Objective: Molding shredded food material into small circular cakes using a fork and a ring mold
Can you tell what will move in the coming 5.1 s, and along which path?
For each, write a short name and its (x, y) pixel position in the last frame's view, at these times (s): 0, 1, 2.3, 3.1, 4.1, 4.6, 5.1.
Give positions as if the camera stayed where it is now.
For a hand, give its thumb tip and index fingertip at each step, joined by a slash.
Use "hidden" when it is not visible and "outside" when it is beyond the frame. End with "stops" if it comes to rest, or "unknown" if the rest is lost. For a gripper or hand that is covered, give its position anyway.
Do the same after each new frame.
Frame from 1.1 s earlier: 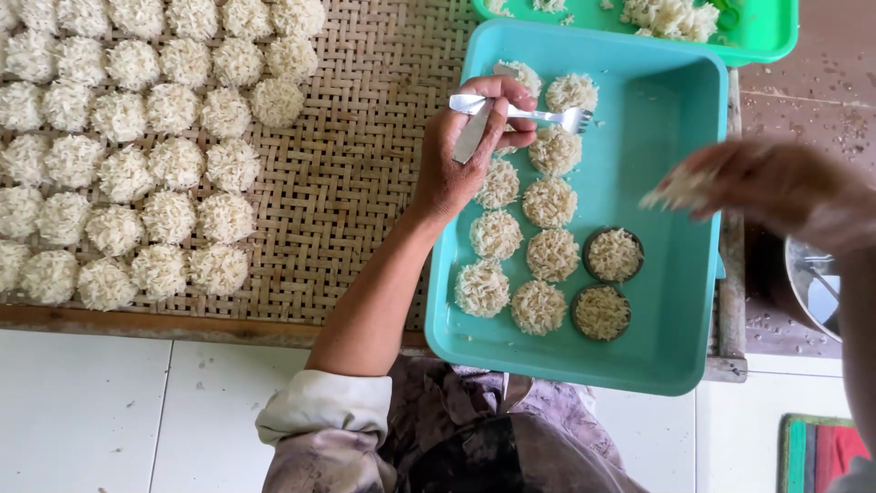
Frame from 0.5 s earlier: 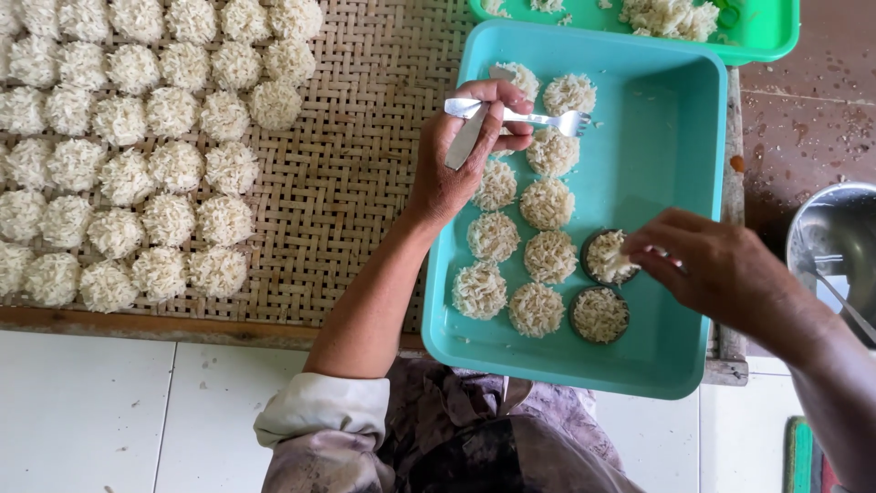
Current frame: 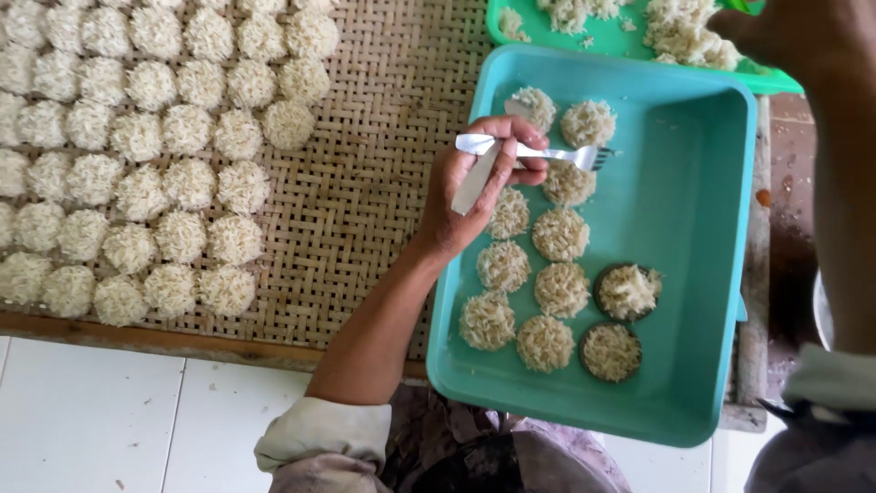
shiny silver fork: (537, 152) (528, 164) (541, 300) (580, 320) (561, 343) (555, 340) (547, 353)
dull grey metal fork: (487, 160) (489, 172) (492, 316) (556, 347) (737, 372) (733, 371) (731, 367)
left hand: (518, 146)/(534, 137) (511, 151)/(531, 143) (528, 298)/(546, 290) (582, 327)/(604, 307) (548, 346)/(560, 336) (538, 340)/(550, 333) (529, 354)/(542, 346)
right hand: (721, 22)/outside (751, 98)/(747, 78) (643, 332)/(628, 319) (634, 362)/(655, 335) (744, 357)/(790, 345) (746, 360)/(786, 352) (741, 350)/(777, 343)

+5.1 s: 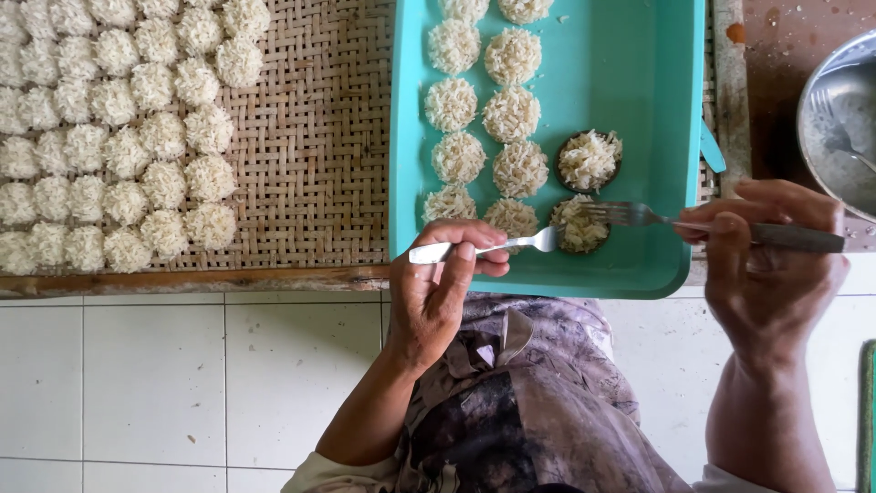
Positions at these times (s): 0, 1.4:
dull grey metal fork: (709, 227) (701, 263)
right hand: (720, 207)/(757, 190) (717, 257)/(747, 237)

